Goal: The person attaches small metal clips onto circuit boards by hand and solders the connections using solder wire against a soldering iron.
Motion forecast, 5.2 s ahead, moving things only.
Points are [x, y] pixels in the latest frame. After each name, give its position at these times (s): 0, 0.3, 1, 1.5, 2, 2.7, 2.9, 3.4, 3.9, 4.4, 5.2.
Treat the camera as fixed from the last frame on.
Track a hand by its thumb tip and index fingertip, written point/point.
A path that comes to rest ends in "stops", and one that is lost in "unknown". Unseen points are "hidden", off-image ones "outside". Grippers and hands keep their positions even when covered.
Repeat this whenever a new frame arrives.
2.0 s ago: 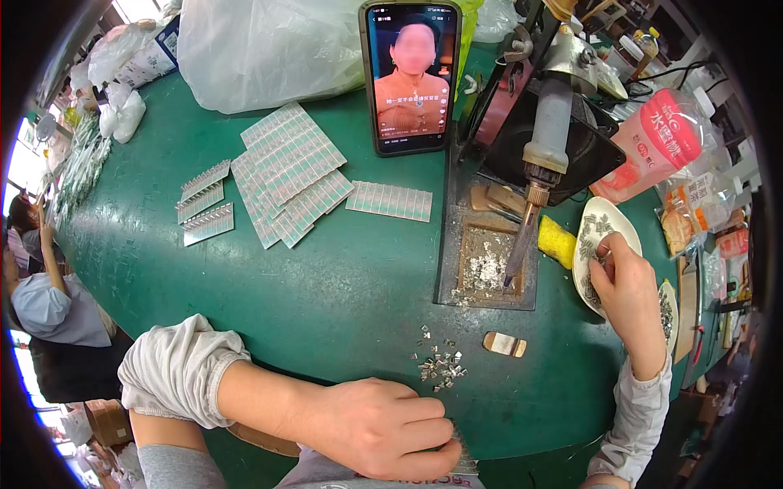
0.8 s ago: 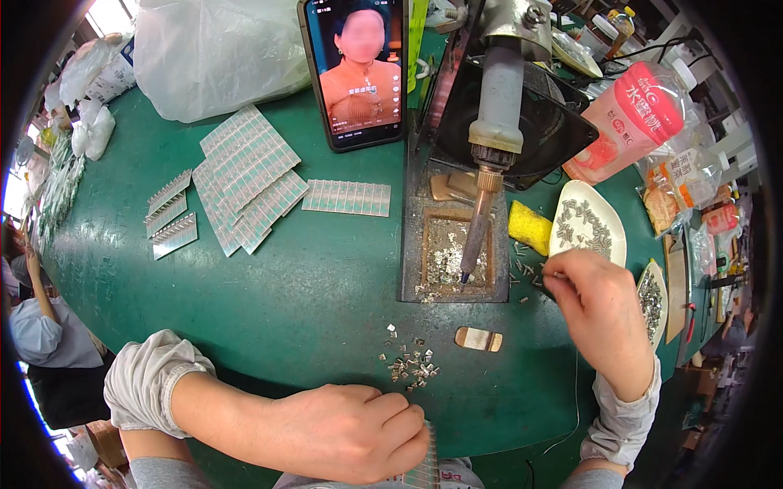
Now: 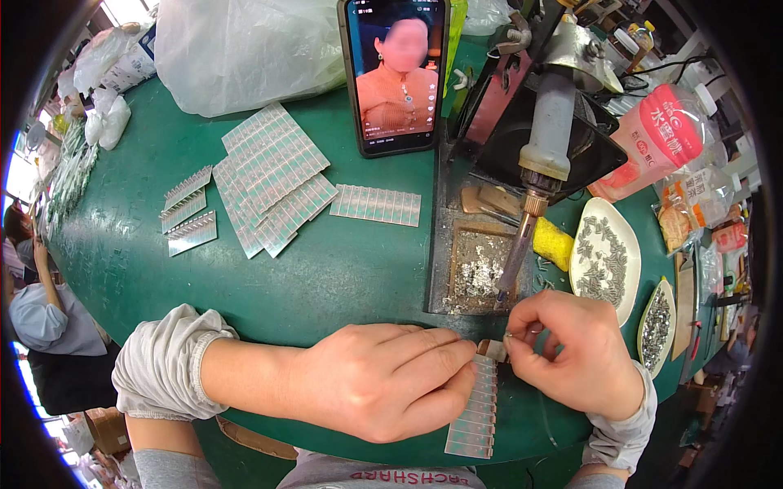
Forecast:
green circuit board strip: [475, 410] [475, 410] [473, 417] [466, 329] [467, 254] [468, 246] [467, 246] [480, 359] [477, 426] [480, 414] [488, 417]
solder wire: [538, 397] [518, 384] [516, 383] [553, 389] [535, 371] [527, 370] [526, 371] [540, 366] [513, 398] [505, 382] [513, 394]
left hand: [446, 376]/[455, 368] [452, 371]/[456, 366] [442, 389]/[450, 380] [450, 372]/[454, 371] [466, 303]/[458, 306] [469, 299]/[467, 295] [467, 298]/[466, 297] [455, 396]/[453, 399] [442, 398]/[452, 389] [448, 390]/[457, 381] [447, 391]/[451, 383]
right hand: [512, 346]/[518, 330] [498, 351]/[495, 339] [505, 349]/[507, 325] [534, 327]/[544, 325] [522, 322]/[547, 312] [519, 321]/[542, 308] [517, 319]/[540, 306] [519, 321]/[528, 314] [488, 380]/[490, 359] [513, 355]/[513, 341] [491, 376]/[504, 357]

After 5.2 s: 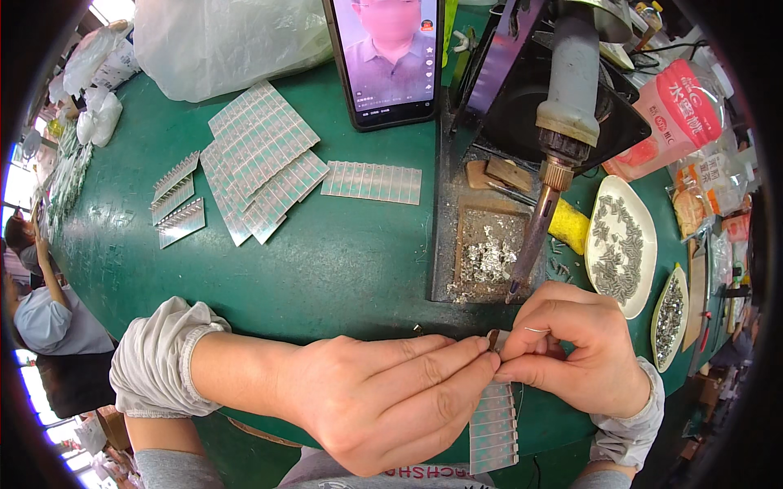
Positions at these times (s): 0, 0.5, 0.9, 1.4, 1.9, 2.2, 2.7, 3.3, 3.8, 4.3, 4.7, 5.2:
green circuit board strip: [494, 418] [504, 390] [487, 250] [491, 238] [492, 236] [489, 265] [513, 388] [498, 400] [498, 402] [492, 348] [496, 262] [500, 252]
solder wire: [522, 391] [562, 363] [562, 371] [555, 368] [553, 368] [579, 352] [573, 370] [552, 382] [541, 373] [568, 368] [555, 379] [547, 373]
left hand: [451, 389]/[455, 380] [451, 405]/[450, 402] [469, 295]/[462, 297] [473, 291]/[461, 291] [476, 290]/[464, 289] [468, 311]/[461, 313] [453, 403]/[453, 398] [451, 379]/[453, 373] [451, 376]/[450, 370] [444, 379]/[442, 377] [473, 310]/[464, 302] [476, 306]/[462, 297]
right hand: [499, 371]/[514, 350] [565, 293]/[573, 278] [550, 310]/[568, 306] [554, 306]/[574, 302] [550, 306]/[567, 302] [576, 278]/[588, 271] [570, 299]/[566, 285] [532, 333]/[537, 321] [504, 362]/[511, 349] [572, 309]/[584, 297] [549, 319]/[563, 309] [546, 311]/[562, 301]

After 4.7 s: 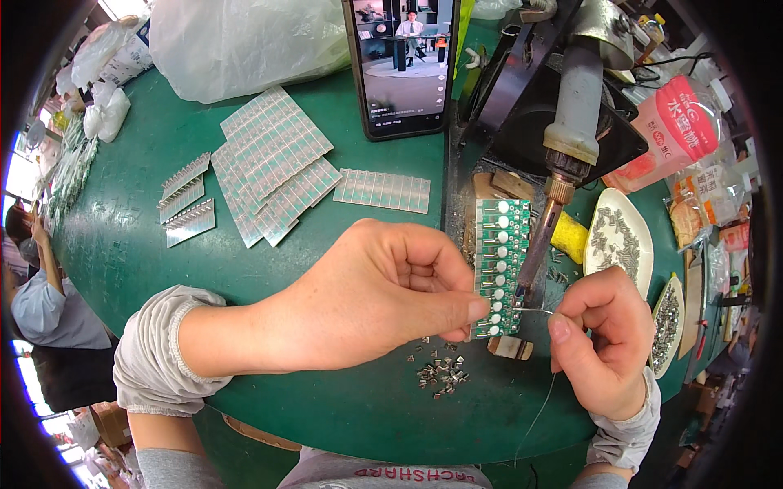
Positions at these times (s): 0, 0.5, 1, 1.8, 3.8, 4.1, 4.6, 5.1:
green circuit board strip: [500, 268] [505, 259] [500, 273] [478, 417] [502, 398] [506, 391] stops
solder wire: [554, 379] [547, 373] [566, 377] [593, 382] [576, 383] [551, 367] [528, 370] [528, 369]
left hand: [479, 313]/[470, 305] [482, 308]/[469, 300] [478, 317]/[464, 313] [431, 430]/[433, 423] [452, 391]/[457, 385] [457, 384]/[463, 379] [458, 382]/[465, 372] [460, 380]/[464, 371]
right hand: [549, 322]/[562, 313] [545, 315]/[561, 305] [512, 425]/[536, 419] [588, 307]/[595, 294] [557, 295]/[561, 285] [518, 353]/[524, 339] [505, 359]/[510, 345] [502, 360]/[509, 348]

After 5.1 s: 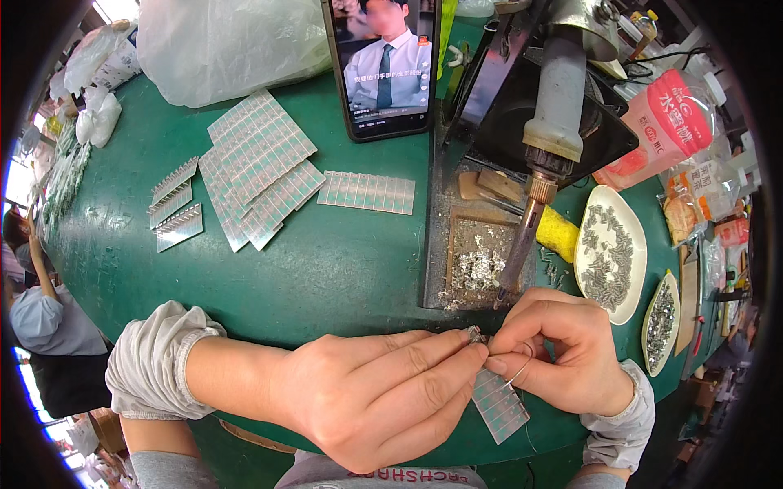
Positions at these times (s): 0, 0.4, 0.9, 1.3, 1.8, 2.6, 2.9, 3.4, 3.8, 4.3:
green circuit board strip: [495, 394] [494, 396] [483, 329] [492, 284] [493, 270] [502, 378] [509, 381] [477, 360] [478, 379] [481, 382]
solder wire: [519, 372] [508, 376] [550, 381] [541, 379] [534, 374] [571, 357] [570, 368] [566, 382] [533, 384] [521, 377]
left hand: [448, 384]/[451, 375] [447, 390]/[452, 379] [448, 356]/[451, 349] [460, 310]/[461, 302] [463, 301]/[463, 291] [441, 390]/[450, 386] [432, 383]/[475, 388] [436, 377]/[487, 378] [436, 385]/[454, 369] [445, 389]/[452, 380]
right hand: [492, 363]/[498, 350] [502, 368]/[502, 356] [551, 319]/[564, 308] [540, 321]/[557, 311] [534, 320]/[552, 311] [565, 282]/[571, 273] [570, 288]/[573, 285] [561, 294]/[563, 290] [516, 344]/[520, 330] [493, 366]/[495, 352]

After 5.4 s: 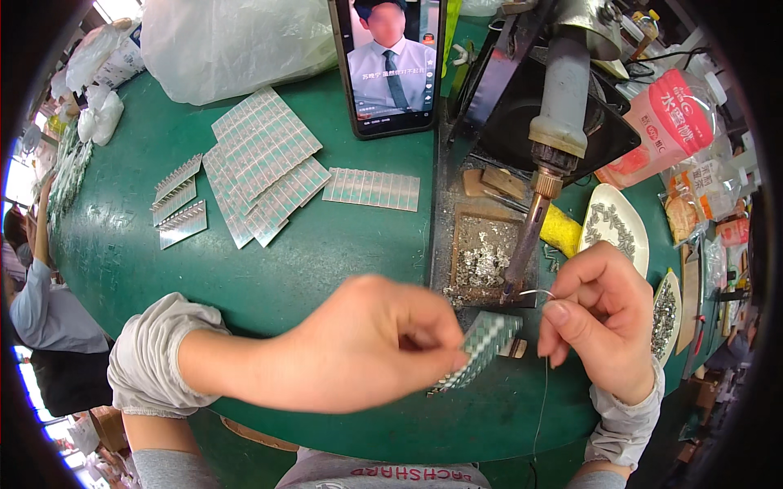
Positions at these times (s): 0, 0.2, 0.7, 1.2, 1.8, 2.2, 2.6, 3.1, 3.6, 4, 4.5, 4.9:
green circuit board strip: [480, 350] [484, 296] [496, 285] [491, 294] [506, 397] [491, 380] [491, 385] [501, 394] [489, 300] [496, 295] [490, 303] [502, 365]
solder wire: [547, 370] [538, 371] [531, 365] [544, 361] [582, 387] [541, 366] [531, 379] [532, 364] [544, 371] [537, 366] [549, 357] [564, 345]
left hand: [458, 358]/[453, 357] [470, 311]/[460, 307] [483, 293]/[462, 289] [475, 307]/[463, 304] [457, 393]/[457, 387] [449, 394]/[454, 386] [451, 392]/[459, 381] [449, 390]/[454, 385] [475, 306]/[463, 299] [478, 298]/[466, 294] [474, 311]/[462, 302] [458, 377]/[454, 373]
right hand: [545, 310]/[557, 300] [536, 313]/[553, 309] [532, 310]/[550, 305] [548, 298]/[561, 289] [576, 298]/[580, 294] [529, 339]/[532, 327] [503, 374]/[506, 361] [529, 331]/[542, 308] [537, 313]/[557, 309] [532, 311]/[552, 309] [548, 293]/[567, 289] [572, 271]/[576, 263]

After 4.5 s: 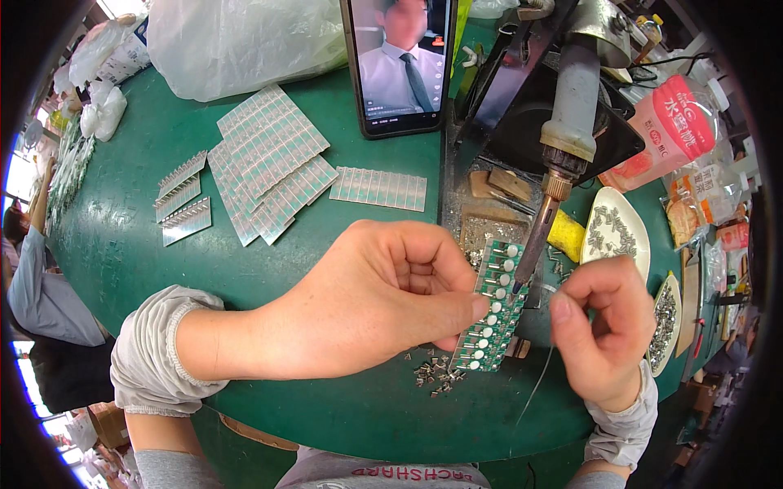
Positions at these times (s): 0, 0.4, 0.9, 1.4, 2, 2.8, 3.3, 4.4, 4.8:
green circuit board strip: [492, 304] [503, 366] [491, 367] [490, 354] [488, 353] [481, 344] [481, 347] [484, 352] [490, 371]
solder wire: [549, 358] [564, 346] [565, 356] [541, 360] [541, 368] [537, 371] [527, 374] [532, 371] [570, 335]
left hand: [476, 312]/[464, 302] [459, 377]/[455, 373] [459, 394]/[481, 390] [456, 376]/[466, 364] [456, 378]/[460, 374] [451, 384]/[456, 375] [452, 392]/[457, 380] [449, 399]/[451, 387] [450, 404]/[458, 395]
right hand: [549, 294]/[568, 290] [572, 273]/[576, 265] [574, 283]/[577, 277] [544, 305]/[550, 292] [501, 356]/[505, 344] [500, 359]/[506, 345] [507, 364]/[511, 349] [526, 347]/[529, 334] [572, 290]/[577, 272]

